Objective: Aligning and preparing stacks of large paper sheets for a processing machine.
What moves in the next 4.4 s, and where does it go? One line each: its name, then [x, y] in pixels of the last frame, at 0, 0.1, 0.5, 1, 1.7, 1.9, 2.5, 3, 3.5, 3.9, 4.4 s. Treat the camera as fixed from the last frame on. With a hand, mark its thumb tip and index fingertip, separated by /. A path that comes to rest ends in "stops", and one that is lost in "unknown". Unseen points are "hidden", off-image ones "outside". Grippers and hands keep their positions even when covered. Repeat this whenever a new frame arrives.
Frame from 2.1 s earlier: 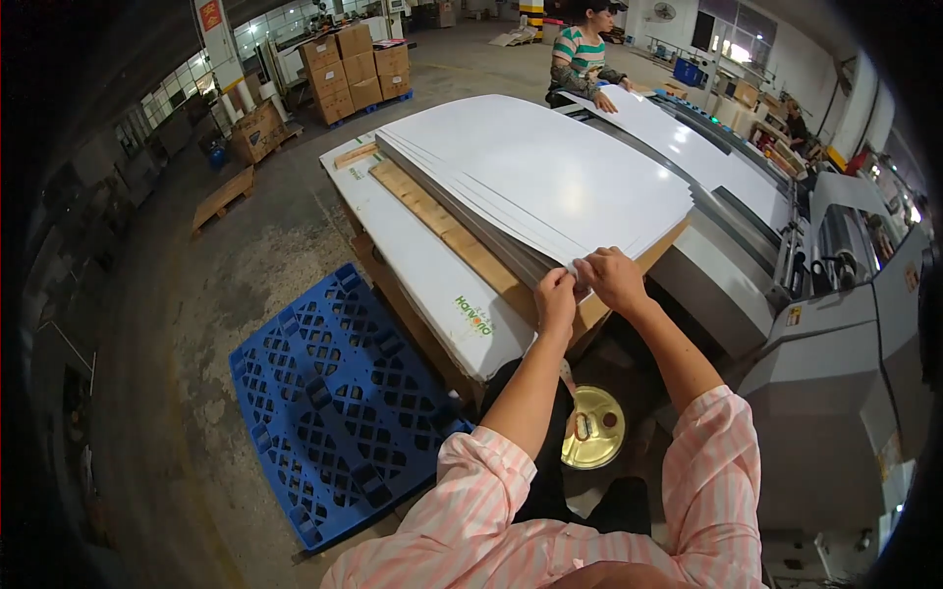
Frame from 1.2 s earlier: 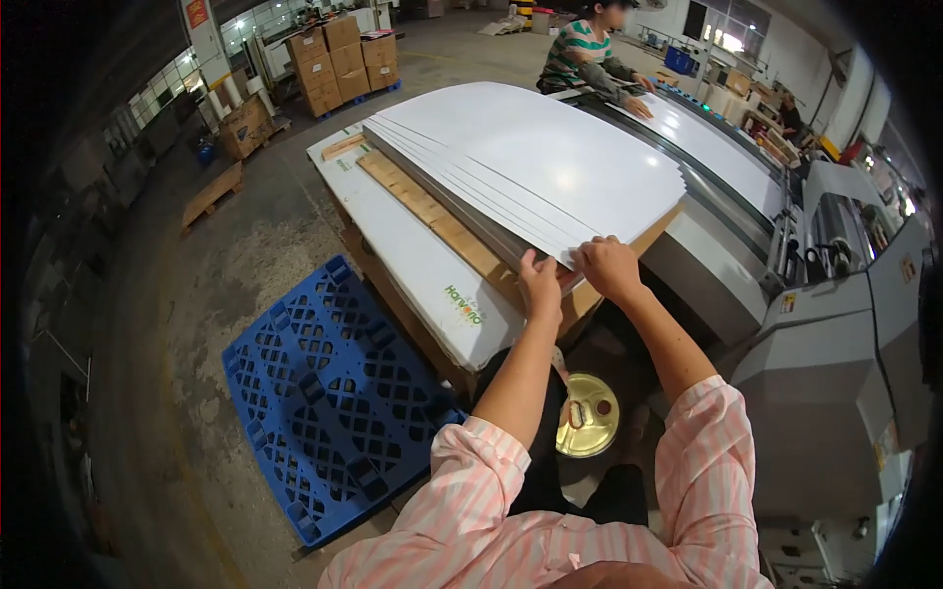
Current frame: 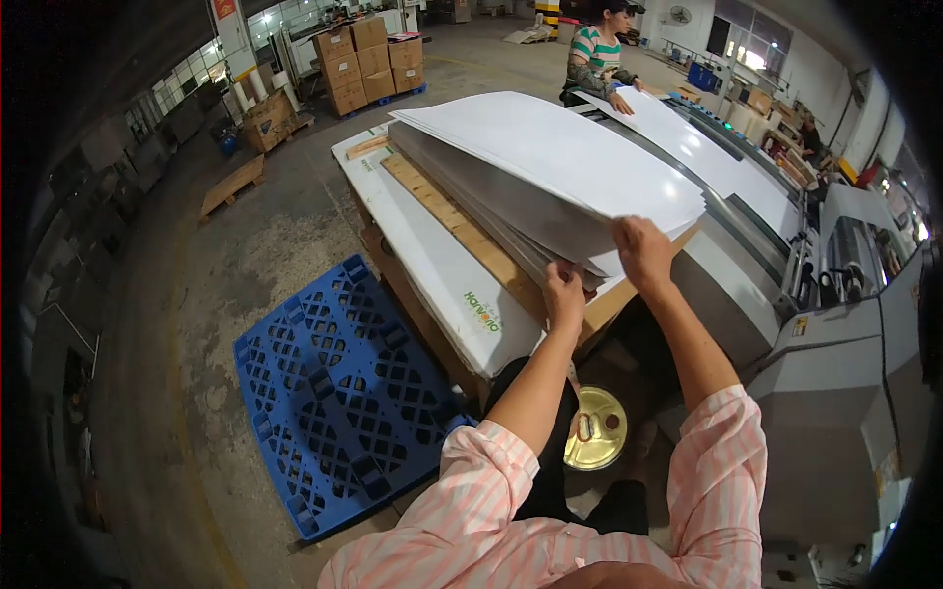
stack of large white paper sheets: [551, 162] [546, 168] [537, 170] [529, 163] [543, 175] [541, 177] [557, 178] [552, 173] [548, 184] [548, 175] [548, 172]
left hand: [571, 269]/[557, 259] [576, 269]/[579, 267] [566, 260]/[580, 269] [576, 274]/[581, 264] [575, 274]/[574, 267] [564, 268]/[572, 266] [569, 300]/[560, 273] [576, 292]/[566, 272] [548, 271]/[548, 268] [552, 266]/[558, 262] [563, 263]/[557, 260]
right hand: [615, 227]/[619, 230] [599, 250]/[606, 256] [586, 272]/[589, 267] [607, 239]/[614, 242] [594, 270]/[595, 268] [581, 283]/[579, 270] [599, 270]/[600, 269] [603, 259]/[602, 256] [592, 265]/[598, 269] [574, 269]/[583, 268] [586, 264]/[591, 259]

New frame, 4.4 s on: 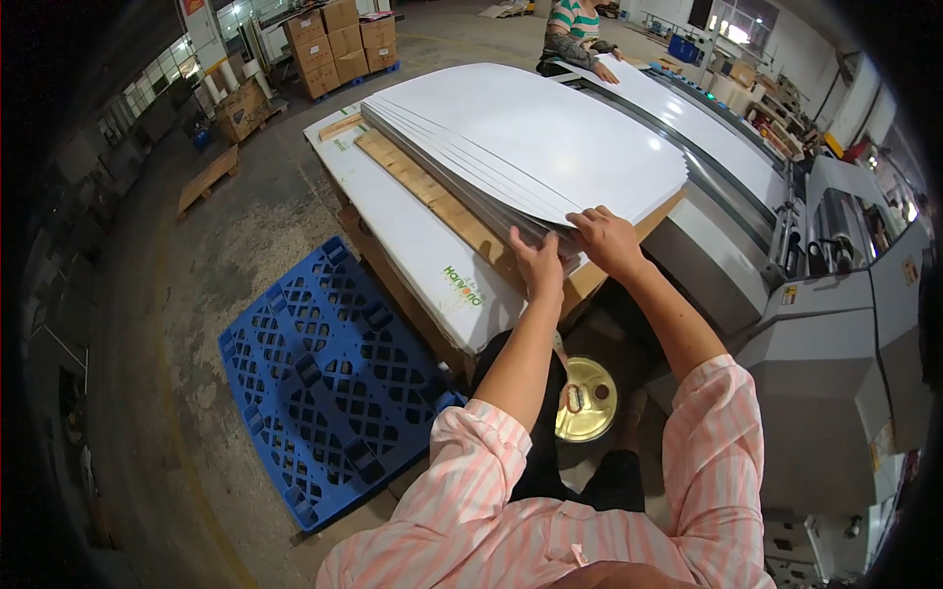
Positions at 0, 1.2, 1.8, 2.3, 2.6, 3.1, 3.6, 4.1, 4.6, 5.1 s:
stack of large white paper sheets: [530, 141] [529, 125] [525, 142] [530, 145] [528, 145] [522, 145] [532, 137] [520, 140] [534, 123] [559, 148]
left hand: [548, 233]/[541, 231] [555, 239]/[562, 235] [536, 235]/[523, 231] [540, 235]/[548, 233] [546, 238]/[540, 229] [549, 239]/[544, 229] [558, 243]/[567, 246] [558, 243]/[565, 246] [544, 230]/[556, 238] [535, 242]/[536, 244]
right hand: [572, 233]/[577, 228] [577, 207]/[580, 206] [573, 236]/[583, 241] [565, 236]/[572, 234] [561, 243]/[570, 238] [564, 233]/[570, 235] [570, 219]/[576, 220] [567, 229]/[578, 236] [574, 205]/[576, 205] [585, 295]/[587, 277]

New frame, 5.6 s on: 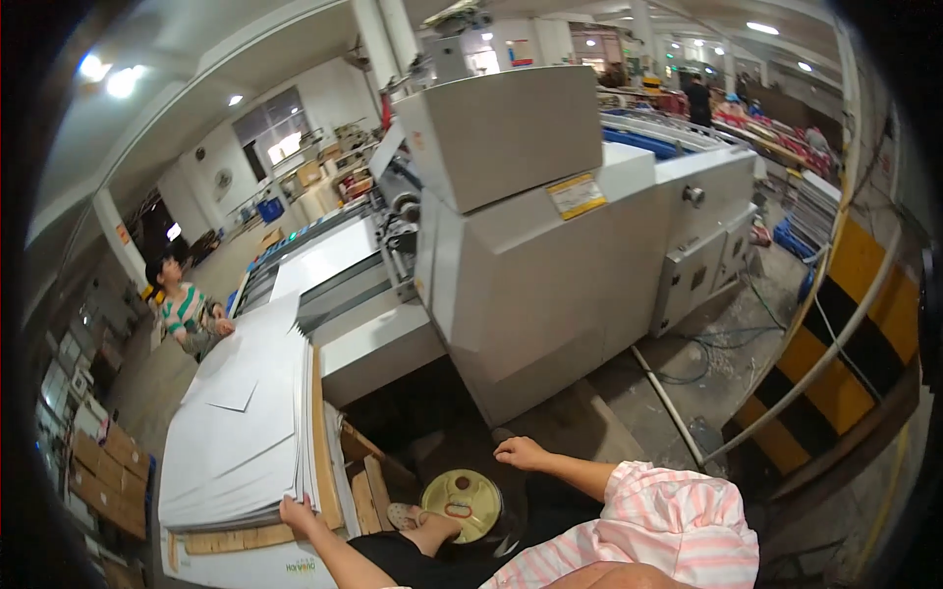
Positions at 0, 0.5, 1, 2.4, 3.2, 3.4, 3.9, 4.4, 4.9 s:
stack of large white paper sheets: [243, 427] [239, 437] [242, 433] [259, 429] [245, 435] [215, 450] [246, 433] [243, 435] [242, 441]
right hand: [486, 461]/[484, 456] [504, 438]/[500, 444] [418, 448]/[414, 444] [410, 508]/[417, 504] [416, 506]/[421, 501] [408, 514]/[414, 507] [413, 511]/[419, 505] [410, 512]/[417, 506] [402, 525]/[408, 518]

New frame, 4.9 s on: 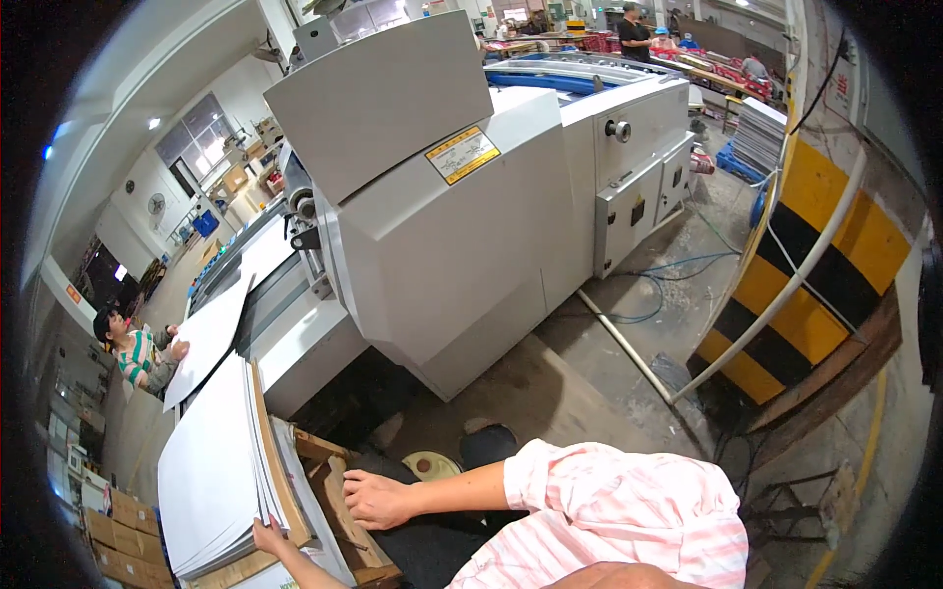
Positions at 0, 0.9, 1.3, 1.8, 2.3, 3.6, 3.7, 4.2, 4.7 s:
stack of large white paper sheets: [214, 468] [212, 459] [215, 465] [206, 482] [201, 497] [198, 502] stops
right hand: [360, 526]/[366, 517] [348, 554]/[352, 545] outside/[363, 584] [342, 520]/[346, 522] [260, 496]/[256, 488] [251, 506]/[257, 498] [248, 507]/[255, 500] [221, 493]/[227, 487] [249, 506]/[248, 502]

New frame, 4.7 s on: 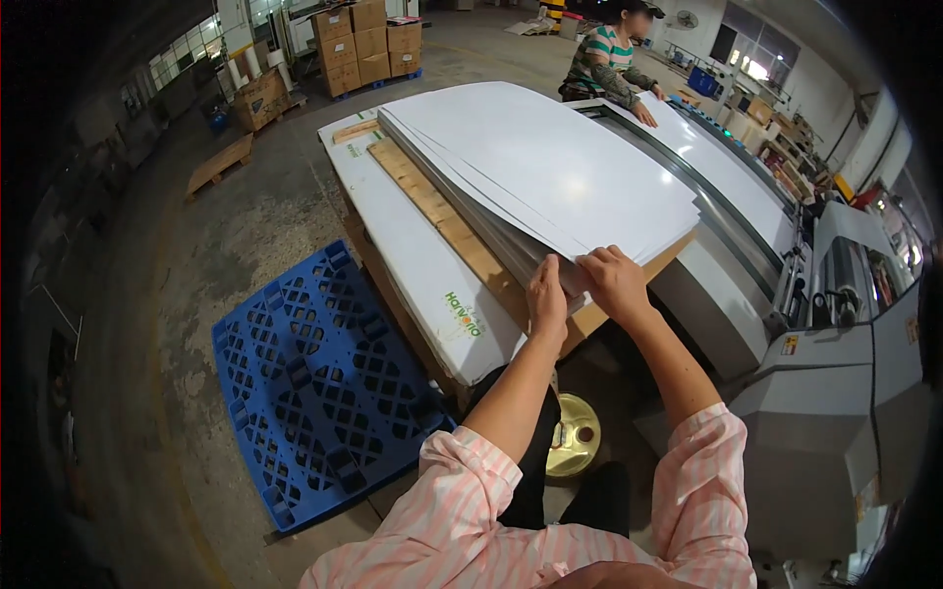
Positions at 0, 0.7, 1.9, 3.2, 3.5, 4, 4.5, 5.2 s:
left hand: [551, 258]/[561, 257] [562, 273]/[559, 261] [562, 271]/[554, 258] [569, 276]/[574, 278] [552, 258]/[563, 260] [565, 279]/[565, 264] [537, 262]/[549, 267] [562, 265]/[543, 258]

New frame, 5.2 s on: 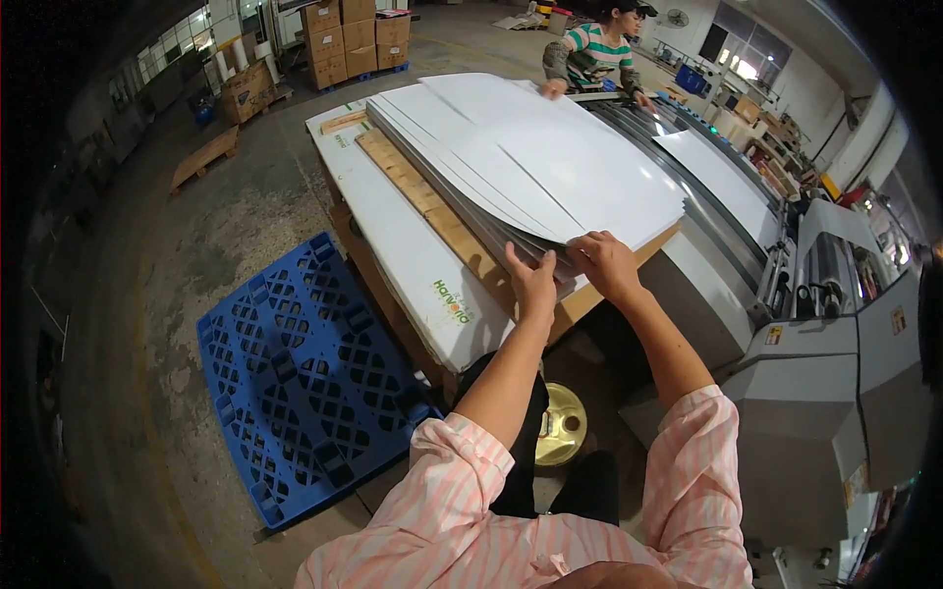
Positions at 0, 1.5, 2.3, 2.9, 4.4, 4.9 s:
left hand: [549, 254]/[530, 247] [550, 258]/[555, 254] [549, 258]/[546, 246] [556, 260]/[565, 263] [550, 261]/[541, 247] [547, 255]/[554, 254]
right hand: [575, 248]/[578, 247] [571, 262]/[577, 267] [571, 258]/[579, 256] [583, 246]/[587, 247] [569, 263]/[572, 261] [563, 254]/[566, 256]

